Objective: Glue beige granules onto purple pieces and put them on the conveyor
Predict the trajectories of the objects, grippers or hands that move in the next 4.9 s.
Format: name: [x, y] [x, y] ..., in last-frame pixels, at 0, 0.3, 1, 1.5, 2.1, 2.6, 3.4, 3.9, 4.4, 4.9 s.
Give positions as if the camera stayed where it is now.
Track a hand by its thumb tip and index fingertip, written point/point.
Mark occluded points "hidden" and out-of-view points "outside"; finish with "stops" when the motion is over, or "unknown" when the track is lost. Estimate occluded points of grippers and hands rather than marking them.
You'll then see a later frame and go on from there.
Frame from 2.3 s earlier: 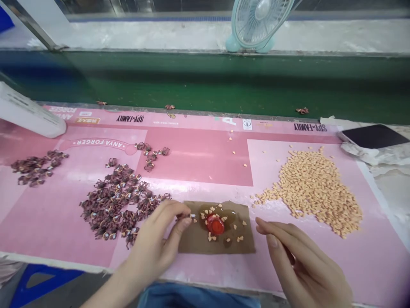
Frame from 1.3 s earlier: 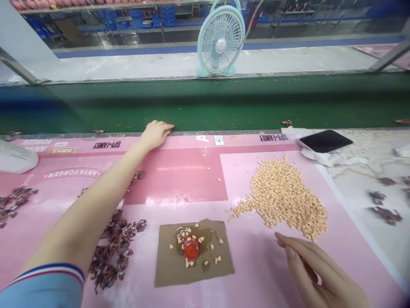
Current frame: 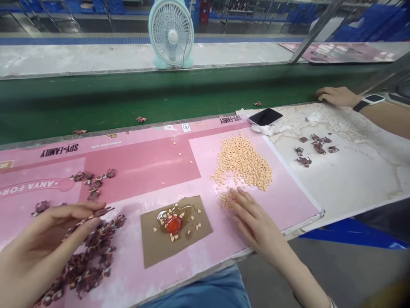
purple piece: hidden hidden [135, 249] [150, 247] [161, 263] [156, 256] [141, 248] [134, 259] [142, 252] [146, 247]
beige granule: hidden hidden hidden hidden [167, 259] [166, 252] [180, 225] [177, 227] [168, 246] [161, 243]
right hand: [236, 215]/[225, 199] [246, 212]/[243, 212] [237, 208]/[233, 209] [230, 211]/[227, 216] [175, 249]/[169, 258] [173, 246]/[168, 252] [186, 222]/[183, 227] [182, 225]/[180, 229] [177, 237]/[170, 245] [171, 241]/[161, 246]

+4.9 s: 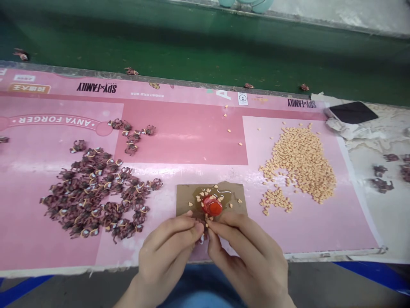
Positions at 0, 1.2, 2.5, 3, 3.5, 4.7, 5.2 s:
purple piece: [202, 229] [240, 232] hidden [225, 63] stops
purple piece: [131, 72] [131, 72] [184, 90] [161, 102] hidden hidden hidden
left hand: [188, 232]/[202, 233] [195, 231]/[205, 222] [130, 72]/[124, 61] [112, 72]/[109, 64] [86, 147]/[89, 136] [153, 186]/[160, 177] [176, 218]/[183, 214]
right hand: [219, 226]/[209, 228] [227, 240]/[207, 235] [178, 90]/[180, 83] [147, 100]/[148, 92] [97, 194]/[84, 169] [270, 216]/[265, 215] [266, 228]/[257, 228]

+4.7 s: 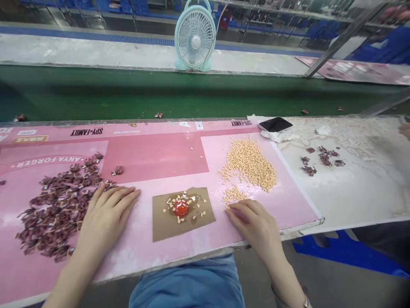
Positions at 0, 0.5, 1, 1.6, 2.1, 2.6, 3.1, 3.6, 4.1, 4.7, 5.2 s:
purple piece: hidden [139, 217] [171, 240] [172, 241] [166, 237] [167, 250] [166, 256] [168, 251] [169, 253] [162, 214] [122, 109]
beige granule: hidden hidden [170, 232] [172, 231] [179, 224] [166, 236] [186, 207] [175, 233] [165, 245] hidden hidden
left hand: [133, 200]/[140, 194] [148, 219]/[152, 213] [167, 235]/[173, 240] [165, 234]/[171, 238] [166, 235]/[170, 226] [160, 234]/[166, 242] [165, 256]/[169, 230] [149, 250]/[153, 230] [152, 253]/[157, 232] [153, 218]/[164, 215] [131, 111]/[126, 109]
right hand: [229, 209]/[229, 211] [217, 214]/[212, 217] [179, 228]/[169, 231] [176, 227]/[171, 232] [184, 219]/[180, 225] [170, 231]/[167, 239] [191, 207]/[187, 209] [182, 223]/[176, 232] [170, 242]/[166, 244] [212, 203]/[200, 188] unknown

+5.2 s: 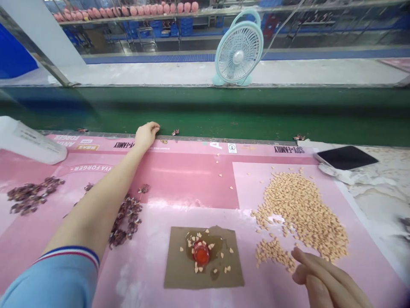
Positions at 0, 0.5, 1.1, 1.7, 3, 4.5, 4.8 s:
purple piece: [157, 131] [284, 155] stops
purple piece: [176, 132] [185, 130] [186, 156] [167, 294] [171, 286] [175, 297] [179, 279]
beige granule: hidden hidden hidden outside [207, 261] [188, 291] [186, 277]
left hand: [164, 126]/[161, 124] [182, 133]/[183, 128] [179, 157]/[183, 154] [173, 295]/[177, 284] [179, 287]/[186, 285] [178, 280]/[184, 279] [177, 270]/[184, 269]

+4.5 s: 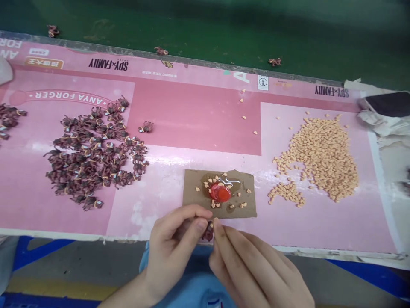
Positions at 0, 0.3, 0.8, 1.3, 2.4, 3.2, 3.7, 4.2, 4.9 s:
purple piece: [208, 231] [210, 216] [170, 41] hidden [230, 47] stops
purple piece: [161, 51] [161, 51] [161, 51] [209, 46] [156, 195] [190, 227] [198, 220] [207, 230] [190, 201]
beige granule: [211, 224] [211, 213] hidden hidden hidden hidden hidden hidden hidden
beige granule: hidden hidden hidden hidden [301, 201] [230, 196] [231, 201] [212, 226] hidden
left hand: [202, 215]/[208, 215] [198, 207]/[207, 206] [166, 39]/[163, 38] [188, 52]/[190, 50] [161, 197]/[169, 187] [203, 236]/[198, 226] [196, 215]/[206, 215] [202, 229]/[207, 226] [194, 197]/[204, 198]
right hand: [217, 243]/[208, 229] [231, 226]/[213, 212] unknown

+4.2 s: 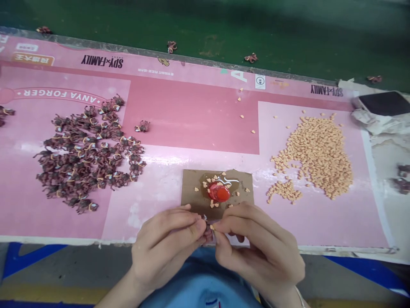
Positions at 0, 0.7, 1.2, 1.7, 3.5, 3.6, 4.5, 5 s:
purple piece: [206, 231] [189, 202] [180, 7] [269, 41] stops
purple piece: [172, 46] [172, 46] [172, 46] hidden hidden hidden [188, 214] [188, 207]
beige granule: hidden hidden hidden hidden hidden [295, 198] [232, 196] [230, 195]
left hand: [202, 230]/[206, 227] [193, 198]/[203, 199] [162, 39]/[161, 42] [217, 57]/[222, 53] unknown
right hand: [221, 219]/[218, 234] [265, 219]/[253, 204] [326, 215]/[313, 207] [334, 206]/[325, 199] [312, 200]/[298, 201] [307, 202]/[293, 204] [241, 197]/[232, 203] [238, 195]/[231, 201]

